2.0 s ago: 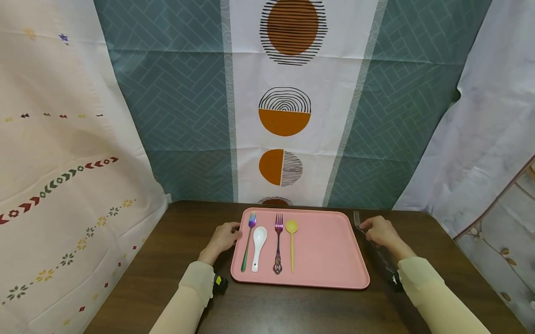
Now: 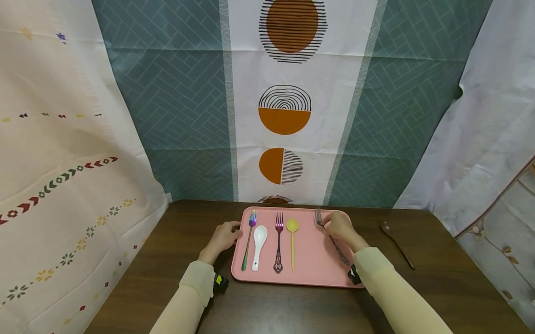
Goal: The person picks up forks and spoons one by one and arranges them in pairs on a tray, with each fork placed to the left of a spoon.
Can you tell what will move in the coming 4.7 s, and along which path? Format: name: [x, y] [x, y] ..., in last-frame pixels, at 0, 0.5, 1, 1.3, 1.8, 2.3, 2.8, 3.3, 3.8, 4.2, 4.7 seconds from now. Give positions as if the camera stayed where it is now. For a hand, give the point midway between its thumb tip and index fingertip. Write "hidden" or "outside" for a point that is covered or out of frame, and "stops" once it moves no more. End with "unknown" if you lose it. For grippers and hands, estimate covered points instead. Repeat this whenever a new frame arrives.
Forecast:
silver ornate fork: [332, 238] [324, 239] [319, 240] stops
right hand: [325, 228] [317, 230] [314, 232] [313, 233] [313, 235] [314, 234] [311, 231] [318, 227] [337, 221] [345, 219] [352, 220]

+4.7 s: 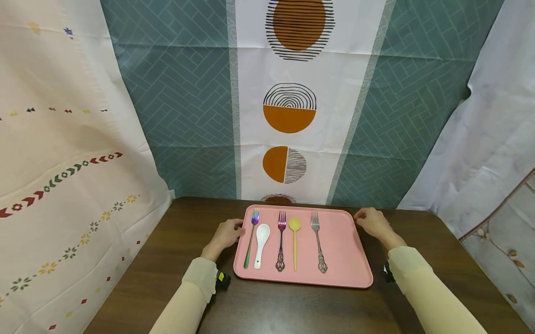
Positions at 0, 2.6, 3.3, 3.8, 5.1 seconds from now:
dark brown wooden spoon: [399, 244] [399, 244] [400, 246] [399, 246] [387, 244]
right hand: [356, 220] [395, 239] [394, 241] [393, 239] [379, 228]

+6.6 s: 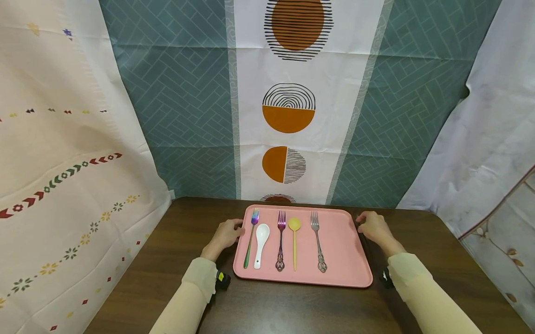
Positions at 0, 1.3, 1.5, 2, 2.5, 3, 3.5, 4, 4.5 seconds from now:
dark brown wooden spoon: [370, 239] [348, 234] [345, 237] [339, 238] [336, 240] [333, 242] stops
right hand: [358, 226] [341, 226] [338, 229] [332, 231] [329, 234] [327, 236] stops

